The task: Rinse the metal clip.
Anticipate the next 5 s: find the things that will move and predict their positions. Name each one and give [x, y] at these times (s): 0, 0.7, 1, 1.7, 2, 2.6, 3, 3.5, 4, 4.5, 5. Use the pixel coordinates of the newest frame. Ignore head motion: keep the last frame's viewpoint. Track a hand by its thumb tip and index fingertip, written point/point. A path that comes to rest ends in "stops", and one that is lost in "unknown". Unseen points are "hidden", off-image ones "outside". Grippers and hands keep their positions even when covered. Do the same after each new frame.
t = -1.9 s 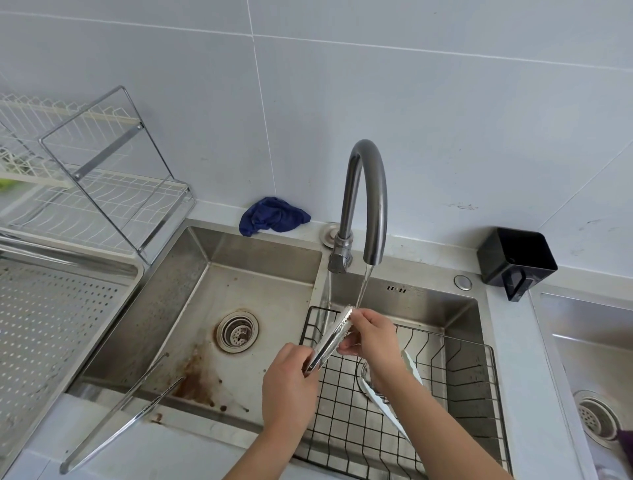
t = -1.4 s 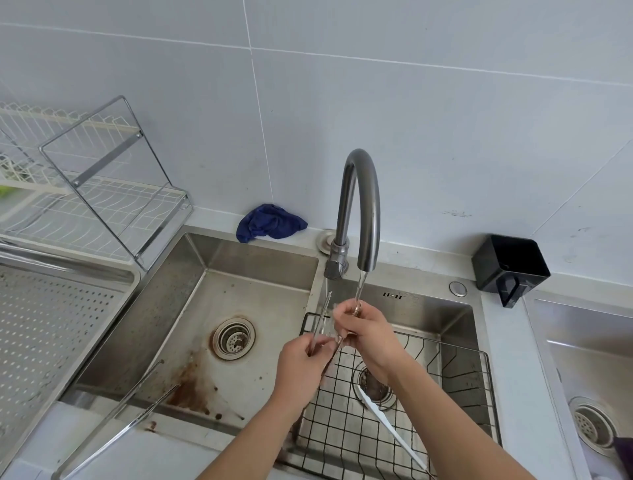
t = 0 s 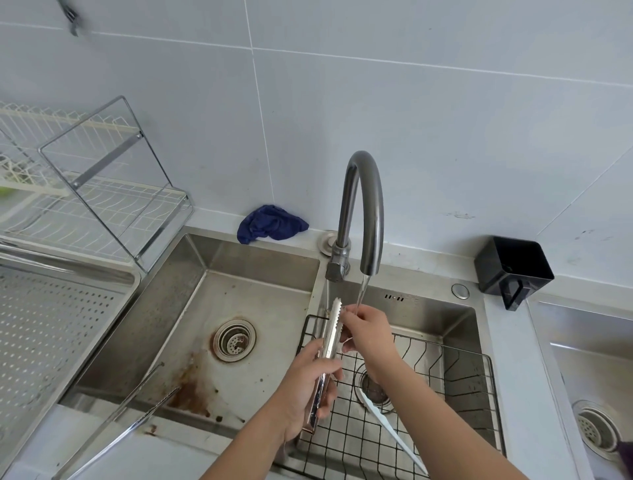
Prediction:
metal clip (steel tongs): [324, 361] [323, 365] [328, 360] [337, 360] [339, 357] [339, 348] [332, 343] [337, 344] [339, 336] [330, 314] [327, 296]
left hand: [343, 365]/[344, 350] [334, 346]/[340, 353] [332, 335]/[341, 356] [345, 317]/[354, 351] [334, 317]/[353, 344] [344, 327]/[341, 333] [340, 350]/[347, 348] [343, 354]/[350, 353] [355, 317]/[362, 326] [334, 289]/[337, 292] [336, 273]/[348, 274]
right hand: [339, 317]/[335, 325] [342, 316]/[334, 308] [350, 305]/[339, 322] [354, 300]/[338, 308] [350, 299]/[349, 314] [364, 306]/[356, 299] [347, 311]/[339, 307] [347, 312]/[343, 310] [359, 317]/[356, 294] [344, 310]/[342, 317] [335, 280]/[321, 299]

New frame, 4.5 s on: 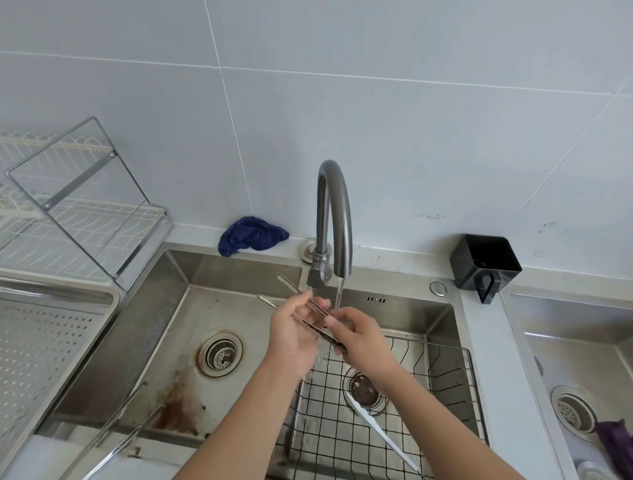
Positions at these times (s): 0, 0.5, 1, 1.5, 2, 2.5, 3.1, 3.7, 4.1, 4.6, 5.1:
metal clip (steel tongs): [312, 319] [307, 301] [336, 300] [314, 304] [305, 304] [314, 302] [304, 300] [343, 317] [385, 401] [395, 423] [403, 434]
left hand: [314, 294]/[316, 297] [315, 278]/[326, 278] [328, 283]/[350, 295] [301, 263]/[307, 278] [307, 286]/[300, 288] [319, 278]/[323, 284] [293, 278]/[319, 290] [312, 406]/[313, 366] [306, 398]/[311, 371] [308, 396]/[311, 374] [281, 407]/[286, 380]
right hand: [325, 314]/[323, 321] [314, 285]/[302, 304] [327, 309]/[320, 306] [324, 335]/[327, 325] [327, 326]/[323, 313] [331, 323]/[329, 305] [313, 322]/[310, 296] [331, 329]/[342, 324] [374, 411]/[391, 401] [386, 444]/[403, 428] [332, 433]/[341, 421]

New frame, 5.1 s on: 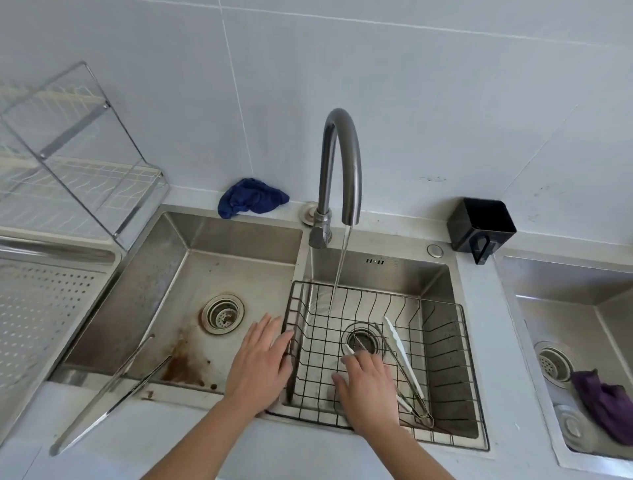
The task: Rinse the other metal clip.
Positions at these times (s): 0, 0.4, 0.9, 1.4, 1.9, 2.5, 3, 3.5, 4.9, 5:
metal clip (steel tongs): [112, 396] [112, 396] [119, 390] [129, 378] [245, 336] [309, 311] [307, 312] [314, 312] [322, 300] [316, 298]
left hand: [286, 355]/[290, 332] [211, 368]/[208, 341] [145, 397]/[115, 381] [144, 388]/[122, 385] [245, 332]/[254, 341] [312, 311]/[320, 314] [310, 310]/[317, 321] [316, 303]/[323, 316] [319, 288]/[323, 304] [315, 285]/[319, 301]
right hand: [334, 379]/[342, 369] [323, 374]/[328, 362] [324, 375]/[329, 364] [325, 372]/[331, 361] [332, 363]/[335, 356] [329, 266]/[324, 285] [324, 282]/[318, 285] [339, 283]/[330, 279] [348, 272]/[339, 277] [337, 277]/[331, 275]

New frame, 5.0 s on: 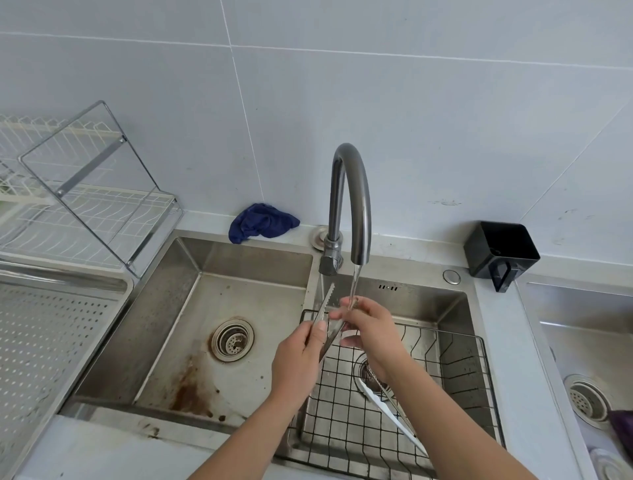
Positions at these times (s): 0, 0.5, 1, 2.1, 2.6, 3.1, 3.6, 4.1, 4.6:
metal clip (steel tongs): [323, 336] [321, 331] [330, 329] [327, 331] [321, 330] [325, 325] [324, 327] [312, 329] [319, 329]
left hand: [323, 322]/[327, 336] [323, 328]/[325, 335] [326, 305]/[341, 320] [333, 334]/[341, 340] [326, 327]/[332, 334] [331, 329]/[337, 329] [327, 327]/[333, 336] [316, 334]/[314, 345] [318, 337]/[311, 348]
right hand: [346, 311]/[340, 307] [350, 299]/[337, 309] [334, 304]/[326, 317] [345, 303]/[336, 314] [343, 303]/[336, 294] [341, 302]/[332, 313] [350, 293]/[336, 301] [341, 305]/[330, 313] [339, 318]/[330, 309]

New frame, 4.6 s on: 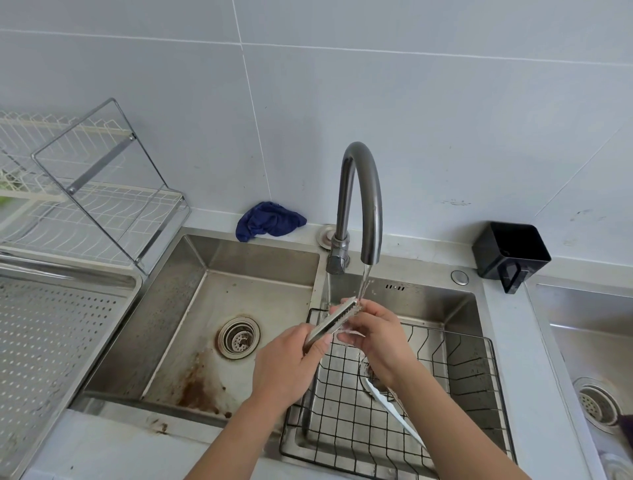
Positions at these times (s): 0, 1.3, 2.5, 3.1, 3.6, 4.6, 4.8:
metal clip (steel tongs): [326, 329] [377, 314] [355, 318] [330, 280] [343, 294] [331, 286] [347, 301]
left hand: [326, 337]/[318, 347] [350, 292]/[368, 297] [352, 272]/[361, 274] [325, 246]/[331, 245] [337, 257]/[338, 269] [324, 257]/[341, 263] [321, 293]/[324, 289]
right hand: [347, 317]/[338, 308] [352, 311]/[370, 300] [334, 299]/[339, 321] [336, 271]/[347, 298] [337, 290]/[345, 294] [338, 276]/[334, 294] [344, 274]/[337, 302]

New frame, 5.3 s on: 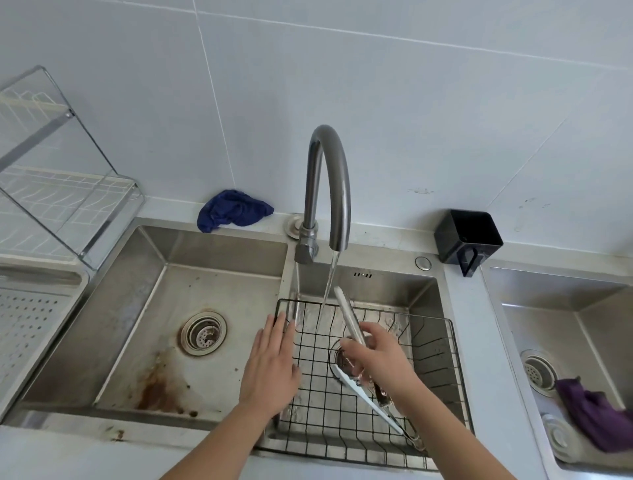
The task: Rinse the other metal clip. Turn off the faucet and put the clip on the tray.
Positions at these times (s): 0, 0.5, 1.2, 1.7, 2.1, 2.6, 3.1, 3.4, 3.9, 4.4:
metal clip (steel tongs): [380, 387] [380, 387] [380, 387] [380, 387] [380, 387] [400, 403] [406, 401] [419, 390] [430, 383] [280, 422]
metal clip (steel tongs): [359, 341] [341, 393] [350, 395] [350, 395] [350, 395] [348, 398] [342, 394] [343, 378] [302, 354] [193, 372]
left hand: [295, 361]/[290, 317] [292, 361]/[283, 317] [291, 362]/[282, 318] [293, 363]/[283, 318] [294, 363]/[284, 320] [339, 401]/[338, 417] [332, 390]/[334, 405] [330, 378]/[340, 389] [293, 350]/[301, 366] [168, 376]/[177, 385]
right hand: [340, 348]/[350, 335] [335, 398]/[348, 364] [323, 272]/[327, 278] [295, 242]/[307, 259] [322, 261]/[327, 277] [391, 397]/[390, 405] [393, 400]/[395, 407] [396, 384]/[392, 387] [397, 368]/[398, 371] [282, 371]/[285, 370]

